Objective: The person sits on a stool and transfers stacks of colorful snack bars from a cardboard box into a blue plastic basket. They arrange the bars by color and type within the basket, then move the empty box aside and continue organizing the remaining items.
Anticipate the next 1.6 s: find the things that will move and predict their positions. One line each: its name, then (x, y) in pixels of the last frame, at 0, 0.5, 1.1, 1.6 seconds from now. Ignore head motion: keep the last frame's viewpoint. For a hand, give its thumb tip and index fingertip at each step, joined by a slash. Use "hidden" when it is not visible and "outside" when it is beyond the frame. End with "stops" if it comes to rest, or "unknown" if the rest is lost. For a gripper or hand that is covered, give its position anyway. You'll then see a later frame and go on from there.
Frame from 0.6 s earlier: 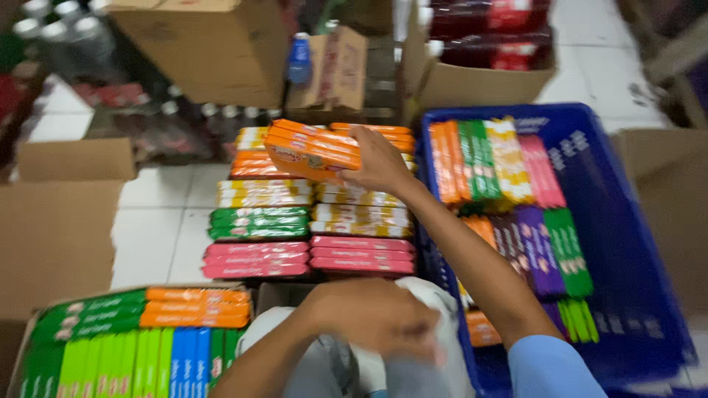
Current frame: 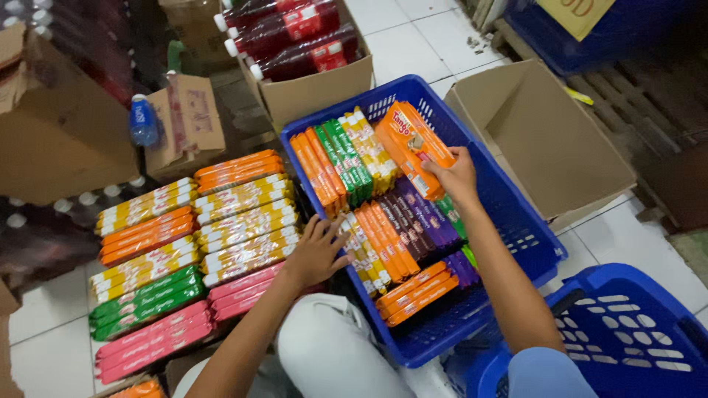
stack of orange wafer packs: (415, 147) (385, 139) stops
left hand: (354, 266)/(348, 243) (357, 260)/(346, 239) (356, 259)/(347, 239) (286, 260)/(284, 247)
right hand: (418, 169)/(442, 155) (395, 149)/(404, 139) (402, 156)/(406, 146) (291, 220)/(287, 213)

